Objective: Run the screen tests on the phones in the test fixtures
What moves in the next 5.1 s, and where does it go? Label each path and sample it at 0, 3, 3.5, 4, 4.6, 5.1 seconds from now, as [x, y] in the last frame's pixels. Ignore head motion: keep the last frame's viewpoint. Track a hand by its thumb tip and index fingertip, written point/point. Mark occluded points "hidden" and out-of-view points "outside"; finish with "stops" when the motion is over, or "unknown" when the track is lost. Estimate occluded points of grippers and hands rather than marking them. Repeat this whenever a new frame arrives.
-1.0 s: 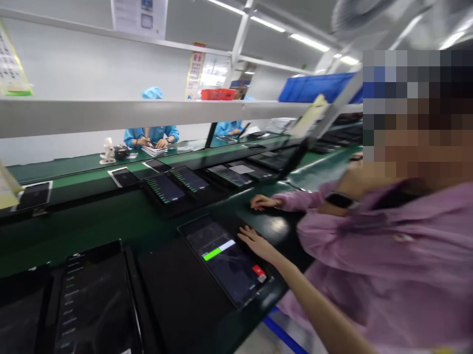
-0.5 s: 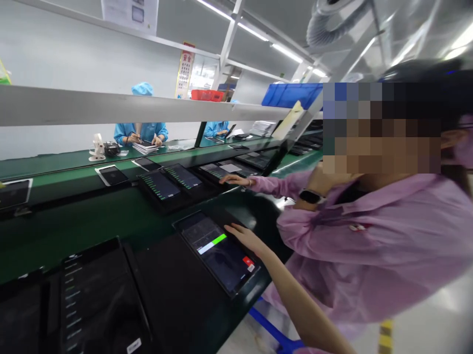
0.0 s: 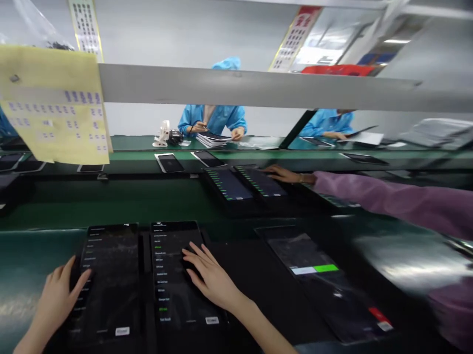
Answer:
black touchscreen tablet: [108, 282] hidden [106, 271] [111, 270] stops
black touchscreen tablet: [185, 277] hidden [179, 264] stops

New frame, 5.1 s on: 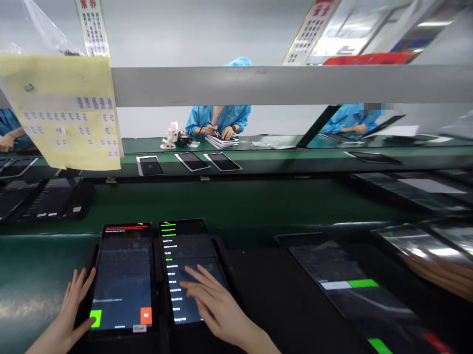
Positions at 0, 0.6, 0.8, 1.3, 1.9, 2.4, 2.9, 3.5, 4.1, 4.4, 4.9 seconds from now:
left hand: [91, 308]/[82, 271] [97, 268]/[94, 248] [100, 270]/[93, 247] [151, 238]/[145, 221] [150, 234]/[145, 219] [150, 228]/[145, 220] [103, 253]/[97, 237] [101, 258]/[101, 244] [102, 256]/[100, 243] [104, 250]/[104, 239] [102, 249]/[99, 238]
right hand: [200, 299]/[186, 300] [197, 260]/[189, 258] [215, 251]/[209, 247] [212, 243]/[209, 242] [210, 239]/[207, 235] [209, 239]/[204, 229] [211, 236]/[207, 231] [200, 256]/[191, 253] stops

